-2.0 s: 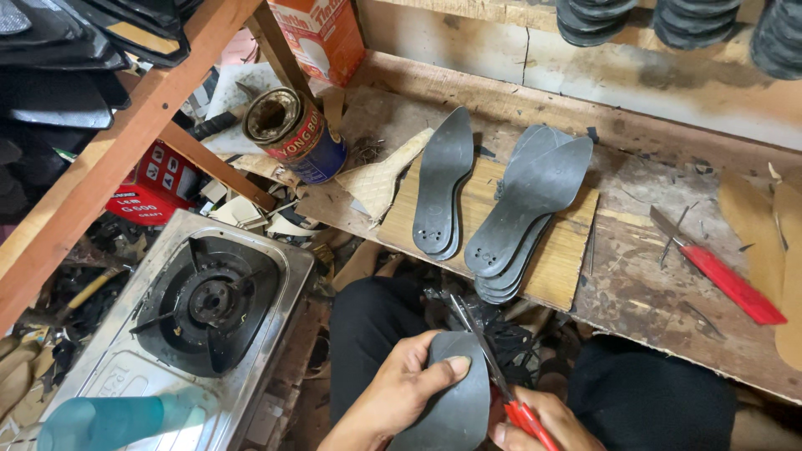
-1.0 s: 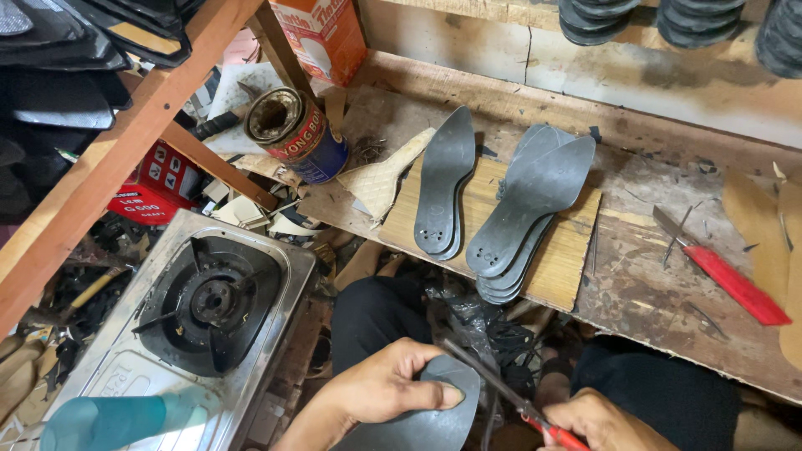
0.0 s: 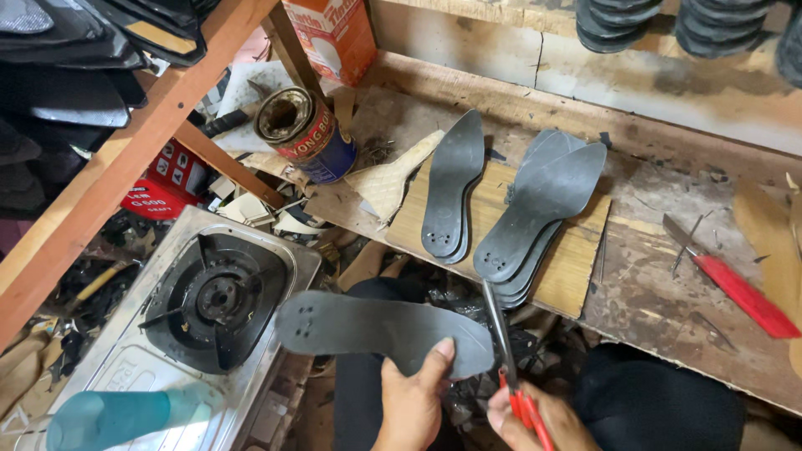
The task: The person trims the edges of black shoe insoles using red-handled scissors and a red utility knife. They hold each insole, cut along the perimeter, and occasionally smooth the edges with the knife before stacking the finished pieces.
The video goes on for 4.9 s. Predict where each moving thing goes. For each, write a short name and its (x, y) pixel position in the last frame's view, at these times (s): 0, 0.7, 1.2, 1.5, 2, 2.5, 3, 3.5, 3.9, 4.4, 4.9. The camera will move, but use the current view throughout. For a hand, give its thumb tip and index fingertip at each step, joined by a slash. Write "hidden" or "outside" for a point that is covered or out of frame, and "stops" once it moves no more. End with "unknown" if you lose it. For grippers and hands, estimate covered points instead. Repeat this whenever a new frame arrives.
red-handled scissors: (513, 378) (505, 399) (505, 397) (507, 400) (512, 404) (514, 410) (507, 411) (505, 412) (503, 408) (510, 406) (504, 403)
black shoe insole: (382, 330) (375, 334) (371, 336) (368, 337) (368, 334) (376, 329) (386, 345) (381, 348) (390, 354) (402, 346) (405, 344)
left hand: (447, 345)/(437, 327) (438, 341)/(421, 315) (437, 344)/(413, 310) (437, 346)/(412, 307) (435, 345)/(427, 347) (437, 350)/(428, 355) (445, 362)/(441, 351) (444, 368)/(440, 358) (450, 380)/(442, 365) (451, 379)/(434, 355) (459, 395)/(454, 349)
right hand: (498, 417)/(499, 406) (493, 442)/(492, 427) (497, 440)/(493, 430) (502, 443)/(499, 438) (514, 450)/(520, 445) (524, 447)/(522, 439) (510, 444)/(500, 427) (518, 441)/(515, 446) (510, 445)/(513, 446) outside (514, 446)/(517, 449)

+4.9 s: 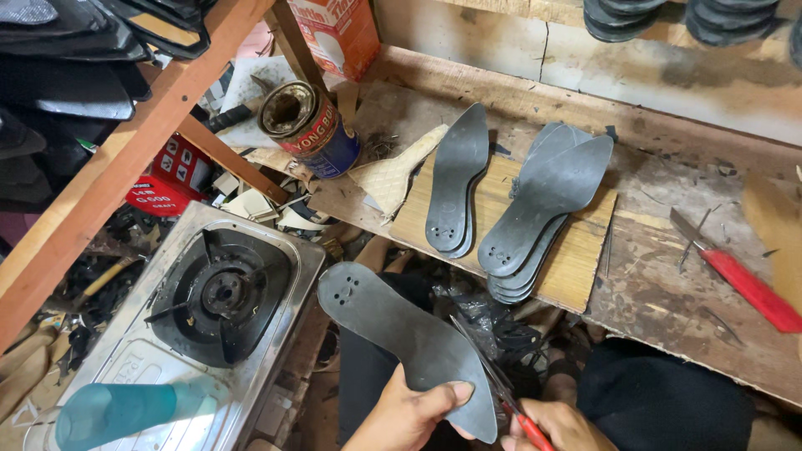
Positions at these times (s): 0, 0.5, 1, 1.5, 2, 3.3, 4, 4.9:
red-handled scissors: (508, 398) (523, 372) (525, 384) (519, 386) (516, 389) (590, 329) (700, 262) (636, 258)
red utility knife: (739, 274) (739, 274) (739, 274) (739, 274) (739, 274) (739, 274) (739, 274) (715, 258)
black shoe insole: (409, 338) (410, 337) (442, 373) (447, 362) (458, 374) (445, 329) (474, 172) (479, 402)
left hand: (463, 390)/(457, 344) (461, 399)/(460, 346) (395, 348)/(410, 284) (474, 382)/(437, 315) (480, 399)/(447, 329) (377, 293)/(373, 279) (425, 228)/(416, 197) (474, 401)/(482, 387)
right hand: (517, 441)/(520, 444) (522, 427)/(524, 434) (509, 421)/(514, 413) (524, 413)/(528, 377) (530, 413)/(543, 373) (572, 373)/(577, 376) (648, 285)/(649, 295) (704, 275)/(746, 252)

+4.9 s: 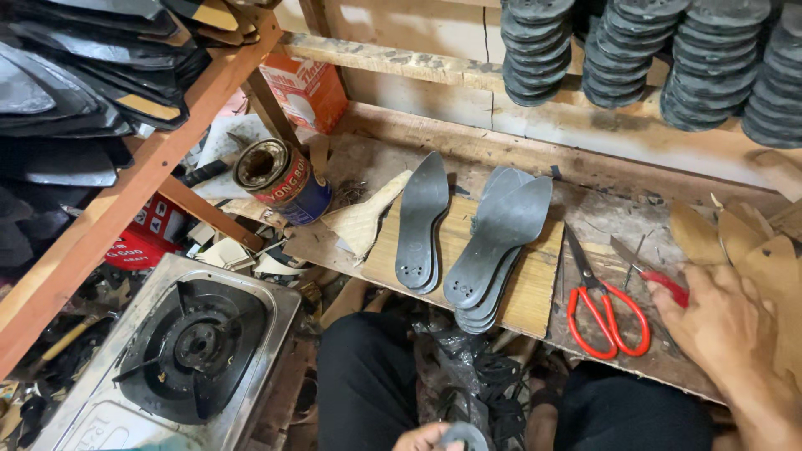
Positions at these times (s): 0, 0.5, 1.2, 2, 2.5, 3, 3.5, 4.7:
red utility knife: (659, 278) (624, 321) (557, 402) (656, 314) (646, 285) (645, 287) (663, 283) (666, 286)
black shoe insole: (465, 440) (469, 442) (466, 423) (408, 389) (409, 211) (422, 209) stops
black shoe insole: (497, 241) (497, 241) (497, 241) (497, 241) (497, 241) (497, 241) (497, 241) (487, 221)
left hand: (460, 440)/(467, 425) (470, 444)/(478, 424) (480, 428)/(479, 419) (382, 344)/(367, 322) (394, 245)/(383, 230) (442, 255)/(414, 223) (495, 262)/(472, 230) (491, 273)/(482, 237)
right hand: (657, 295)/(688, 271) (609, 335)/(601, 304) (552, 427)/(521, 396) (645, 319)/(648, 294) (633, 292)/(644, 277) (629, 290)/(641, 274) (644, 290)/(661, 272) (653, 292)/(662, 281)

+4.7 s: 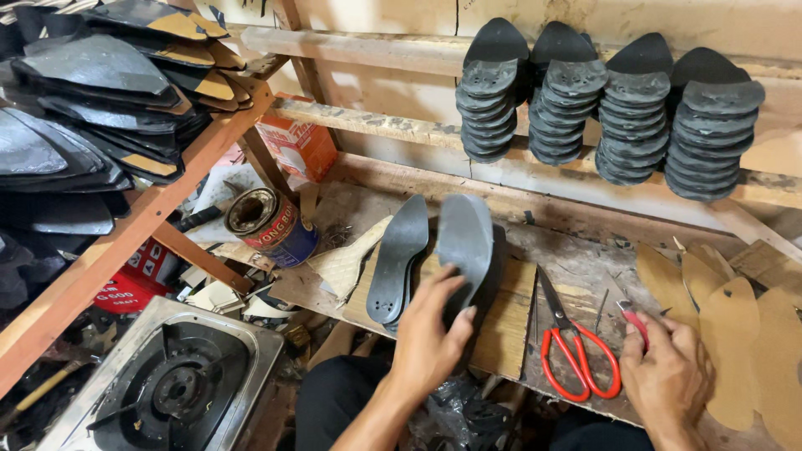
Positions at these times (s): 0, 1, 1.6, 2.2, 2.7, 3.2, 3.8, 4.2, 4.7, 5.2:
red-handled scissors: (563, 324) (581, 323) outside outside outside outside outside outside outside outside
red utility knife: (637, 326) (647, 338) stops
black shoe insole: (462, 264) (412, 421) outside outside outside outside outside outside outside outside
left hand: (469, 314)/(459, 279) (401, 392)/(409, 380) (421, 421)/(421, 397) (428, 424)/(428, 400) (427, 424)/(427, 399) (430, 427)/(430, 403) (422, 420)/(425, 397) (418, 409)/(421, 395) (416, 413)/(420, 396) (424, 425)/(428, 406)
right hand: (633, 333)/(640, 322) (592, 349)/(601, 315) outside outside outside outside outside outside outside outside

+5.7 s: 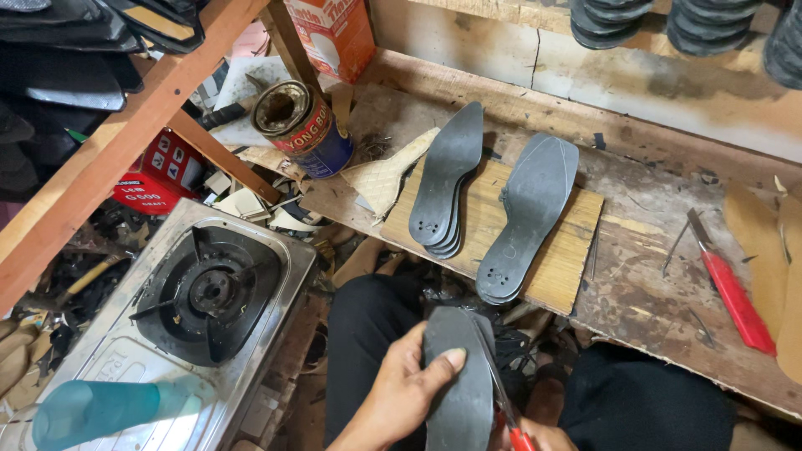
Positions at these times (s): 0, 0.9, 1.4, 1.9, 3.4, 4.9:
red-handled scissors: (506, 403) (502, 399) (505, 399) (509, 398) (520, 390) (509, 407)
black shoe insole: (460, 393) (458, 403) (459, 410) (456, 412) (374, 351) (362, 330)
left hand: (462, 355)/(465, 335) (465, 373)/(474, 350) (468, 390)/(482, 364) (469, 399)/(484, 376) (472, 398)/(481, 343) (447, 353)/(446, 332)
right hand: (499, 436)/(497, 426) (494, 437)/(495, 424) (495, 439)/(498, 423) (503, 441)/(508, 435) (507, 437)/(513, 437) (519, 446)/(511, 443)

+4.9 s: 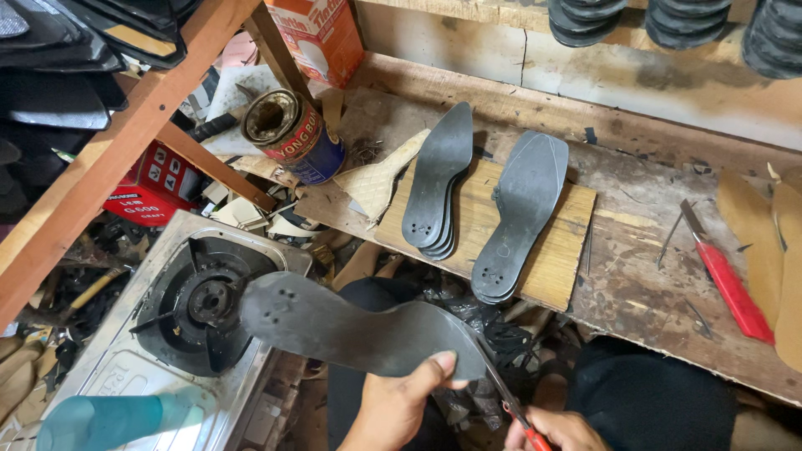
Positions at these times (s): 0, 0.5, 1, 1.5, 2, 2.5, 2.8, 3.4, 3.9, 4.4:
red-handled scissors: (513, 405) (516, 408) (509, 404) (510, 411) (504, 403) (504, 403) (510, 402) (515, 407) (533, 387) (529, 398)
black shoe insole: (361, 335) (376, 340) (393, 345) (394, 337) (408, 348) (412, 353) (410, 351) (415, 355) (415, 356) (439, 381)
left hand: (446, 354)/(445, 333) (452, 365)/(451, 345) (460, 382)/(458, 350) (439, 358)/(437, 336) (449, 377)/(447, 346) (453, 384)/(443, 342) (448, 396)/(440, 332) (453, 399)/(452, 344) (452, 405)/(453, 352) (374, 321)/(412, 282)
right hand: (524, 443)/(517, 441) (512, 434)/(513, 447) (506, 418)/(504, 429) (514, 425)/(511, 436) (504, 419)/(498, 427) (505, 422)/(498, 428) (516, 426)/(509, 433) (528, 433)/(525, 391) (521, 440)/(527, 428) (507, 426)/(509, 419)

